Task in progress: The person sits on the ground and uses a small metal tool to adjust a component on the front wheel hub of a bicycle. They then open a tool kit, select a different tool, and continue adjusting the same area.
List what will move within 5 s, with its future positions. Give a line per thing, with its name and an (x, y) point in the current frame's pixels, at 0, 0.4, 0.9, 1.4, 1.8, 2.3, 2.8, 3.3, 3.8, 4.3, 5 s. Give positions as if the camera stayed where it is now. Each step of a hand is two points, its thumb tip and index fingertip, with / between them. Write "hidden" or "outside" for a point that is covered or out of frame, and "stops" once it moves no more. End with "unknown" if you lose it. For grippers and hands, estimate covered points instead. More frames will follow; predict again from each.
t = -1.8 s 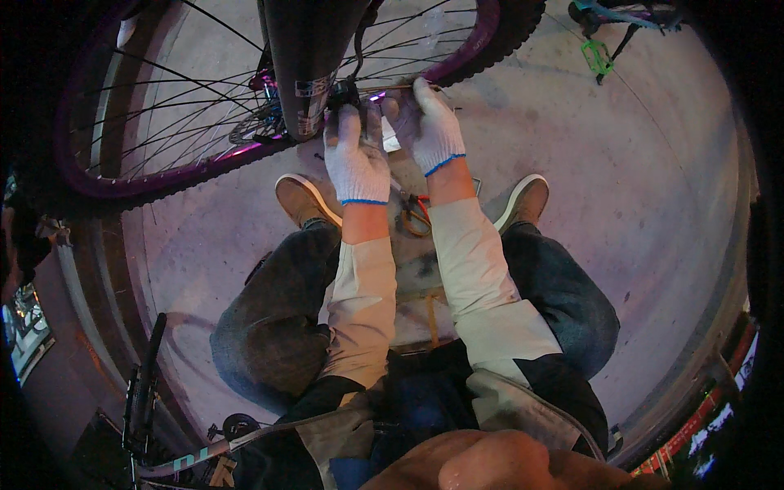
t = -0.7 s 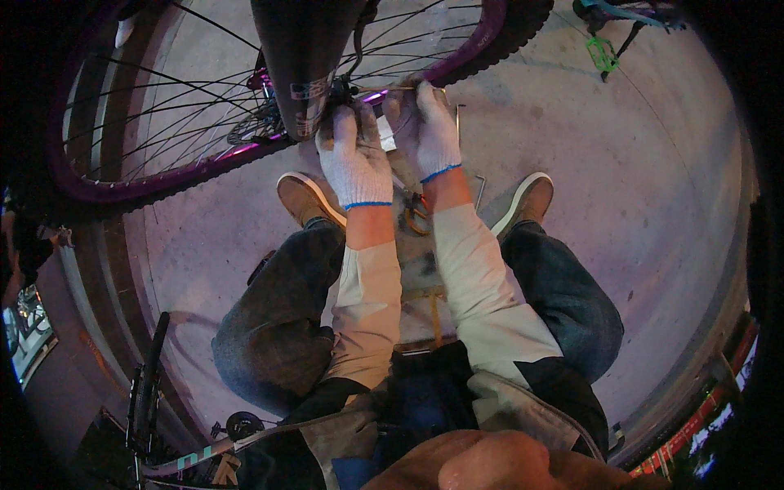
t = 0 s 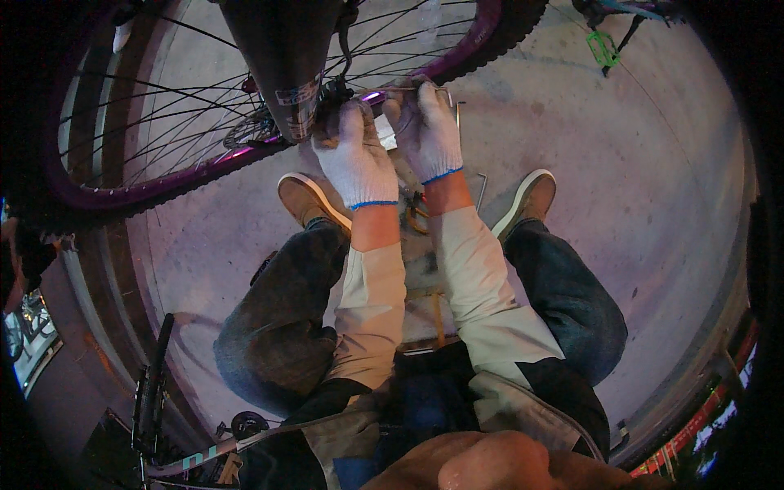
brass-colored hex key: (398, 89) (398, 87) (419, 78) (404, 84) (409, 84) (413, 81) (498, 162) (450, 185) hidden hidden (458, 217)
left hand: (351, 110)/(327, 101) (346, 108)/(331, 100) (351, 109)/(328, 101) (353, 108)/(325, 100) (354, 108)/(326, 99) (319, 146)/(312, 139) (206, 200)/(221, 192) (130, 294)/(126, 256) (161, 301)/(155, 273) (182, 285)/(179, 258) (249, 256)/(248, 225)
right hand: (428, 83)/(412, 81) (433, 80)/(418, 81) (433, 65)/(423, 69) (425, 68)/(418, 75) (427, 66)/(418, 77) (433, 55)/(425, 68) (502, 125)/(499, 132) (450, 185)/(461, 183) (330, 152)/(330, 147) (382, 192)/(383, 190) (449, 159)/(457, 152)

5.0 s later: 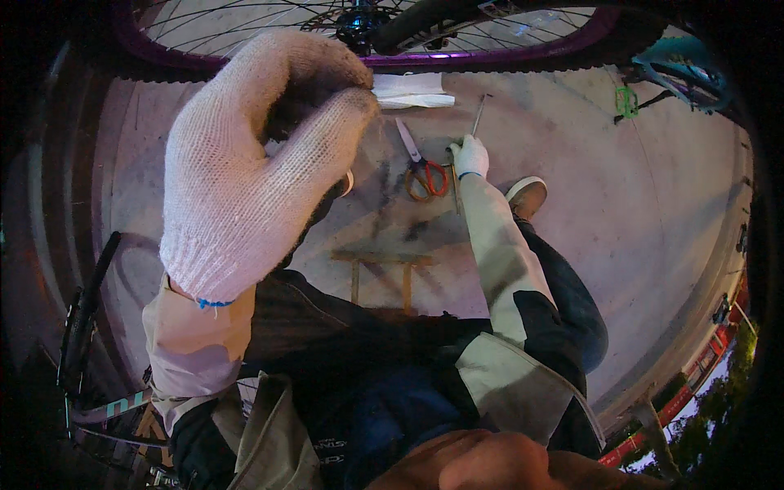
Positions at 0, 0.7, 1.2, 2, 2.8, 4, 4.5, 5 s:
small black metal bracket: hidden hidden (512, 239) (504, 322) (506, 304) (503, 295) (502, 278) (458, 233)
left hand: (347, 107)/(352, 79) (357, 109)/(359, 77) (498, 234)/(511, 212) (480, 328)/(512, 293) (486, 322)/(497, 295) (482, 308)/(498, 282) (479, 298)/(491, 270) (442, 242)/(448, 217)
right hand: (453, 146)/(462, 142) (439, 143)/(446, 140) (520, 240)/(530, 210) (490, 329)/(528, 333) (515, 298)/(524, 315) (504, 304)/(521, 292) (523, 278)/(504, 259) (579, 277)/(557, 276)

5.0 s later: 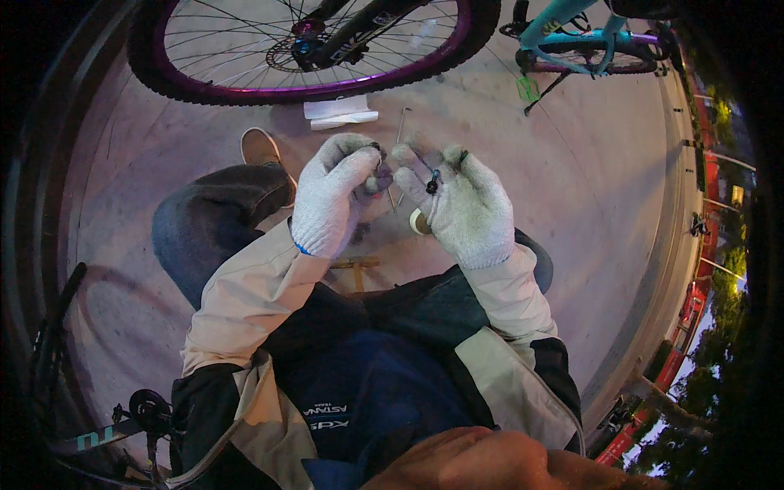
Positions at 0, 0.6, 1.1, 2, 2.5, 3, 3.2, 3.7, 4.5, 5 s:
small black metal bracket: (379, 151) (395, 172) (394, 177) (412, 184) (409, 168) (412, 179) (413, 186) stops
left hand: (368, 154)/(371, 145) (387, 179)/(383, 169) (388, 186)/(386, 173) (417, 203)/(408, 176) (397, 181)/(397, 171) (395, 184)/(406, 182) (397, 188)/(406, 188) (402, 194)/(410, 184) (407, 202)/(405, 179) (409, 203)/(409, 175)
right hand: (472, 154)/(451, 150) (484, 159)/(470, 156) (483, 161)/(471, 157) (456, 171)/(443, 161) (451, 167)/(444, 162) (436, 178)/(439, 167) (427, 183)/(431, 170) (432, 177)/(436, 164) (425, 199)/(434, 180) (426, 188)/(425, 176)

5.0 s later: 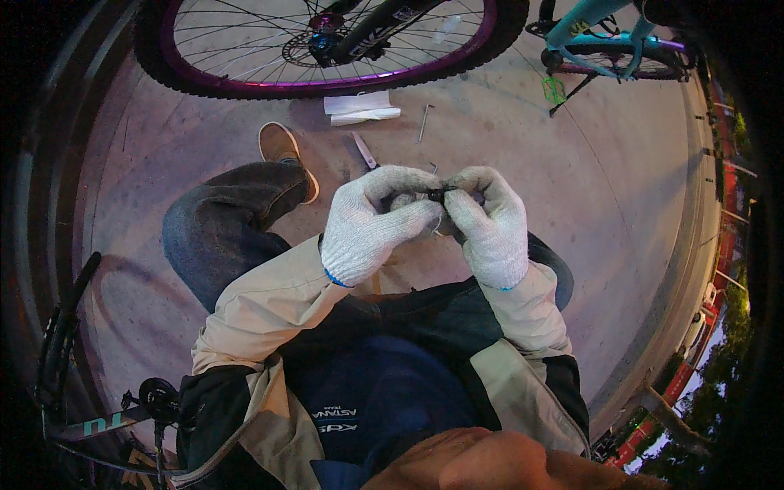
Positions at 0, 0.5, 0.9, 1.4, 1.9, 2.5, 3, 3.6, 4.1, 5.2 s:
small black metal bracket: (436, 195) (435, 189) (424, 186) (415, 182) (417, 188) (411, 181) (412, 173) (409, 237) hidden hidden
left hand: (430, 213)/(431, 182) (423, 196)/(432, 179) (412, 189)/(422, 178) (404, 181)/(416, 170) (404, 186)/(420, 176) (396, 177)/(421, 168) (399, 176)/(418, 166) (397, 239)/(419, 235) (394, 248)/(404, 243) (213, 265)/(220, 264)
right hand: (448, 197)/(448, 183) (444, 198)/(441, 186) (447, 197)/(446, 186) (452, 190)/(457, 180) (450, 195)/(454, 185) (449, 200)/(458, 180) (423, 222)/(417, 197) (418, 296)/(404, 283) (427, 304)/(413, 286) (605, 199)/(603, 180)

